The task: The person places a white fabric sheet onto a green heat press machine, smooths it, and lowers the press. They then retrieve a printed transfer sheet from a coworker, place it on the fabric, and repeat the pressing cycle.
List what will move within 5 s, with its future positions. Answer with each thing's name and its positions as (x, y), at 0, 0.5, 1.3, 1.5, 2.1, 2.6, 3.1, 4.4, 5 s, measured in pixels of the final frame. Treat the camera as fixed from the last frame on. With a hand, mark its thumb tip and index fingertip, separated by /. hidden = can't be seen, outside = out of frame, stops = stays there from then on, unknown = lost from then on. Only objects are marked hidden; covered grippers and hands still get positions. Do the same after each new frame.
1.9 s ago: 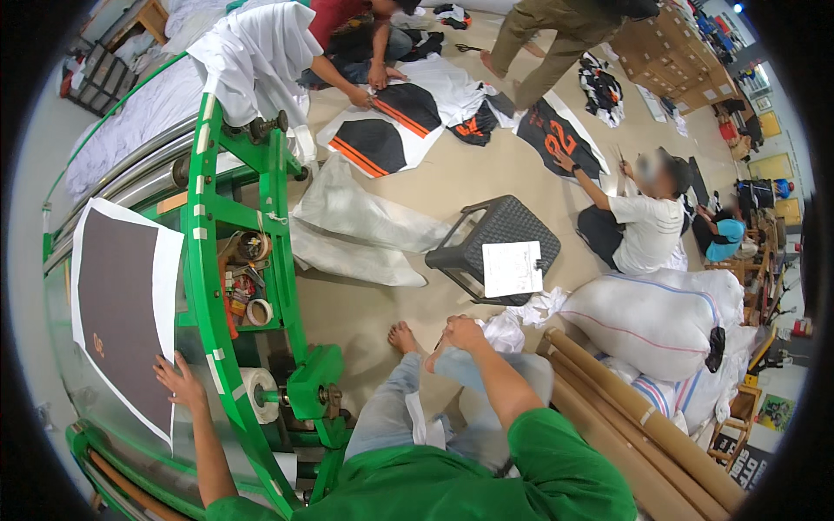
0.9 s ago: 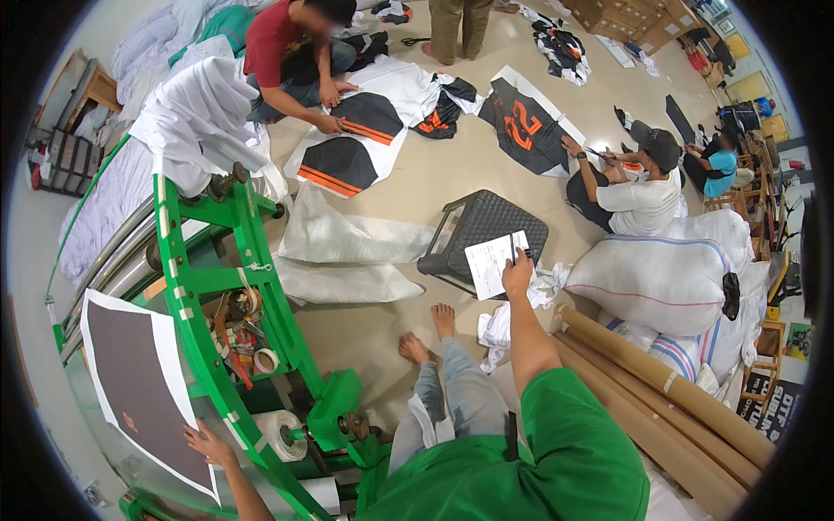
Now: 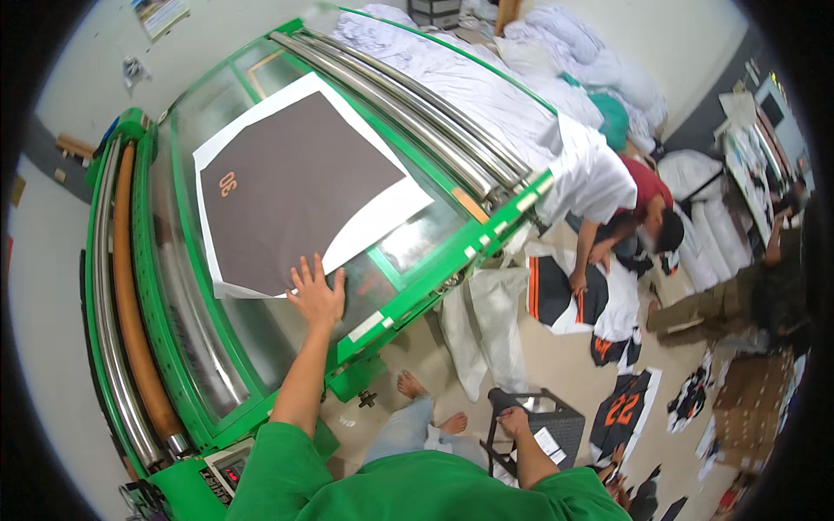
white fabric sheet: (589, 172) (589, 172) (594, 169) (577, 161) (725, 138) (605, 350) (588, 463) (585, 520) (556, 494)
left hand: (340, 273)/(313, 256) (348, 278)/(321, 259) (339, 286)/(308, 266) (334, 265)/(302, 247) (387, 228)/(360, 198) (559, 405)/(574, 264) (584, 450)/(592, 440) (556, 492)/(580, 477) (585, 484)/(591, 483)
right hand: (493, 418)/(502, 415) (481, 334)/(488, 334) (570, 156)/(574, 159) (598, 141)/(599, 146) unknown

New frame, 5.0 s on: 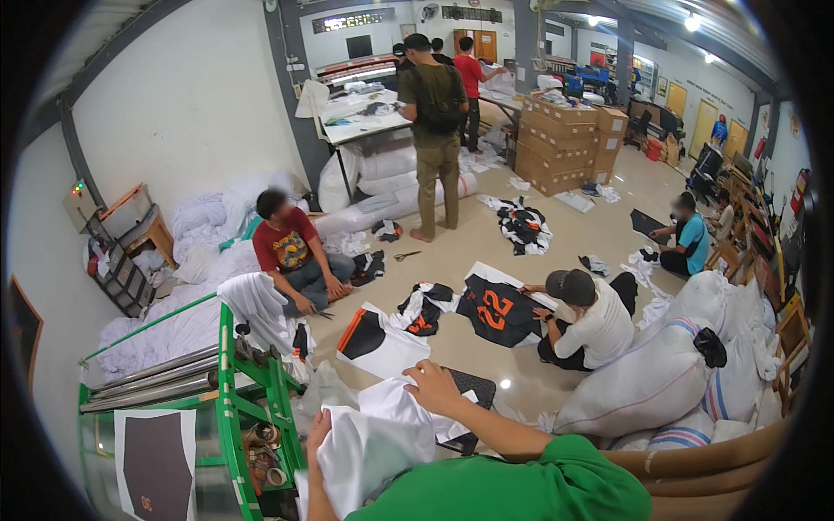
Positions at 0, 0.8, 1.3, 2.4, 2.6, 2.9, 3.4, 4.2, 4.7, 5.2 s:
white fabric sheet: (378, 436) (382, 421) (381, 468) (323, 451) (320, 450) (321, 455) (313, 407) (312, 438) (301, 432) (311, 448)
brown transfer paper printed with 30: (156, 466) (156, 466) (156, 466) (146, 465) (146, 468) (145, 462) (148, 455) (155, 448) (156, 441) (162, 441)
left hand: (328, 418)/(335, 412) (389, 457)/(386, 442) (349, 484)/(347, 478) (172, 463)/(169, 465) (176, 462)/(169, 467) (196, 457)/(189, 453) (227, 457)/(207, 449) (224, 444)/(206, 441) (220, 439)/(197, 432) (217, 455)/(200, 451)
right hand: (403, 389)/(406, 375) (393, 421)/(392, 424) (386, 457)/(385, 446) (334, 450)/(337, 443) (328, 450)/(337, 441) (331, 456)/(341, 447) (330, 385)/(340, 381) (320, 454)/(331, 451) (285, 435)/(299, 444) (300, 446)/(313, 453)

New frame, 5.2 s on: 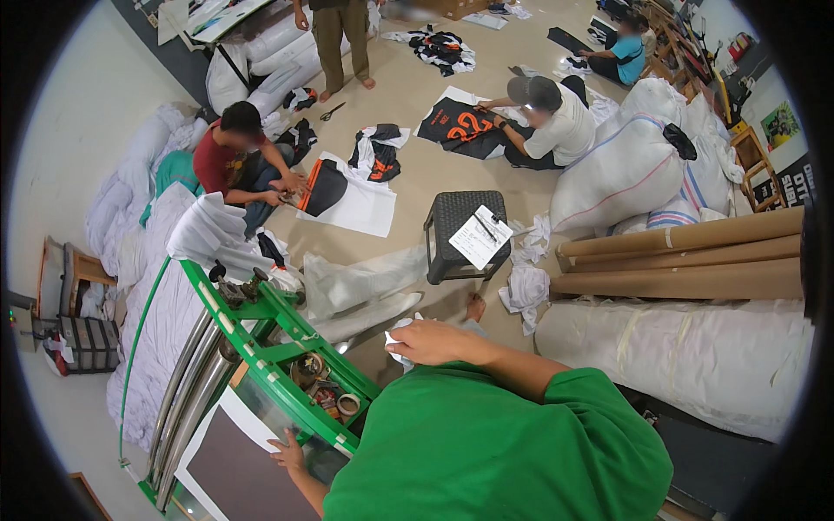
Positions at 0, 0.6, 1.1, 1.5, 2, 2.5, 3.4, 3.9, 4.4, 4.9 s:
white fabric sheet: (399, 343) (397, 346) (358, 316) (315, 213) (313, 177) (312, 195) (313, 174) (302, 157) (299, 153) (295, 166)
brown transfer paper printed with 30: (237, 469) (229, 466) (198, 444) hidden hidden hidden hidden (126, 123) stops
left hand: (285, 430)/(267, 440) (282, 420)/(266, 431) (276, 396)/(246, 413) (320, 224)/(310, 219) (303, 199)/(298, 202) (310, 196)/(303, 199) (311, 177)/(309, 180) (304, 169)/(297, 175) (293, 171)/(280, 174) (284, 180)/(278, 181)
right hand: (389, 349)/(402, 347) (383, 351)/(397, 343) (353, 323)/(357, 306) (305, 202)/(308, 204) (361, 11)/(362, 15) outside (340, 28)/(348, 4) (314, 134)/(304, 138) (319, 130)/(309, 135) (318, 146)/(308, 151)

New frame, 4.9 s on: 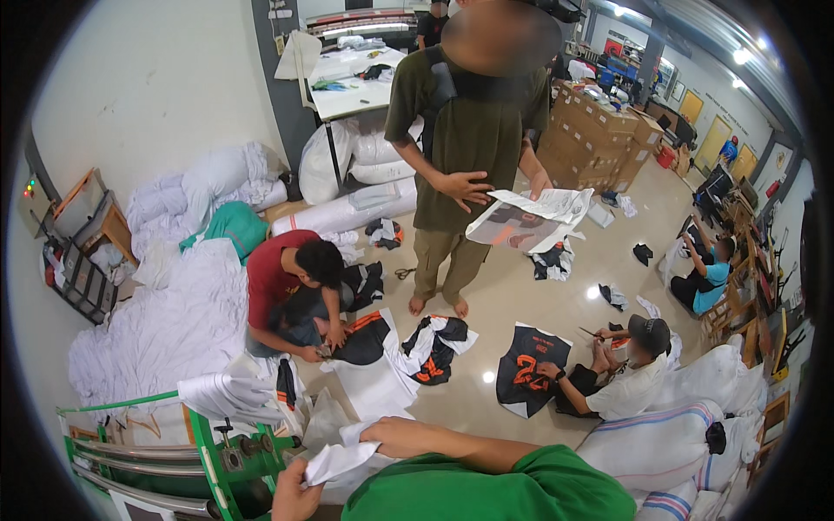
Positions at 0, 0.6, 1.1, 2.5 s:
white fabric sheet: (341, 460) (336, 461) (336, 463) (199, 436)
left hand: (325, 477)/(318, 464) (308, 462)/(309, 464) (294, 470)/(293, 468) (98, 471)/(99, 455)
right hand: (375, 449)/(362, 442) (364, 455)/(361, 450) (388, 456)/(381, 444) (277, 253)/(288, 253)

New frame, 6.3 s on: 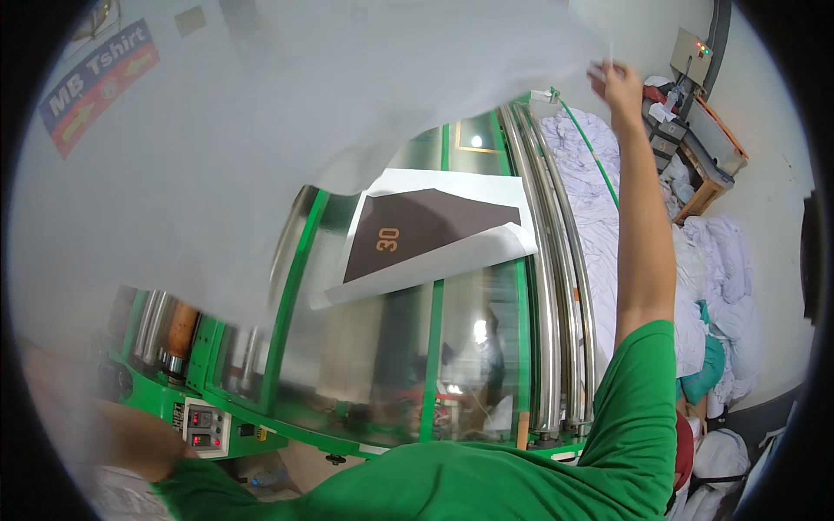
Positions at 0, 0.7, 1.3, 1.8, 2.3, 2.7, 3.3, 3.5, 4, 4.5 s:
white fabric sheet: (248, 130) (449, 240) (443, 227) (426, 202) (423, 212) (462, 251) (459, 257) (455, 257) (458, 275) (449, 285)
brown transfer paper printed with 30: (427, 232) (427, 232) (427, 232) (461, 247) (455, 286) (334, 293) stops
left hand: (118, 479)/(155, 490) (492, 305)/(502, 300) (483, 374)/(496, 356) (474, 268)/(458, 253) (485, 342)/(480, 309) (450, 367)/(460, 368) (368, 294)/(346, 292) (369, 296)/(354, 296) (327, 345)/(326, 350) (326, 391)/(328, 395)
right hand: (604, 60)/(600, 62) (529, 304)/(537, 300) (503, 254)/(498, 237) (497, 131)/(485, 121) (508, 191)/(503, 185) (520, 372)/(519, 357) (539, 379)/(524, 378) (525, 376)/(522, 379) (520, 379)/(522, 375) (519, 380)/(523, 376)

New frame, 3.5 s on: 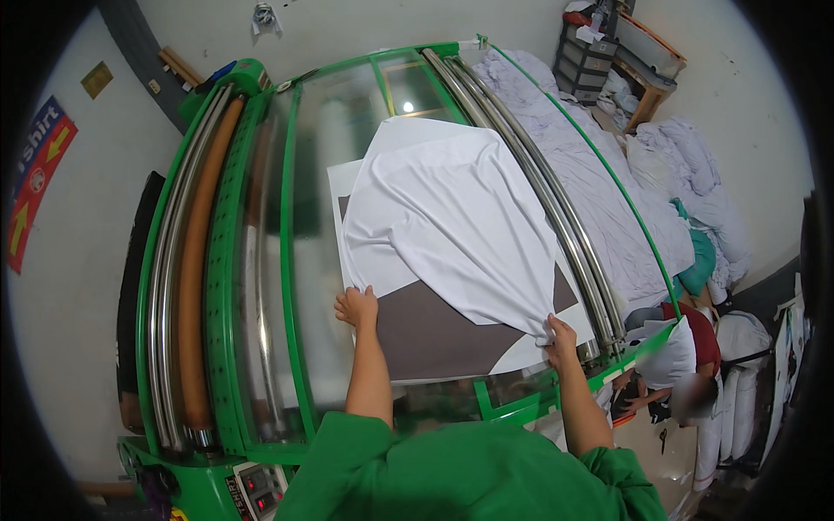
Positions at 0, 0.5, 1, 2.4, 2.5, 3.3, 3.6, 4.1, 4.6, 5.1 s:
white fabric sheet: (446, 221) (455, 239) (450, 251) (433, 281) (433, 278) (433, 299) (434, 302) (440, 305) (443, 310) (449, 318)
left hand: (372, 289)/(356, 295) (350, 354)/(351, 360) (368, 401)/(370, 403) (346, 378)/(339, 380) (342, 375)/(334, 376) (368, 422)/(359, 423) (383, 424)/(377, 425) (379, 423)/(371, 423) (376, 425)/(368, 423) (389, 440)/(379, 441)

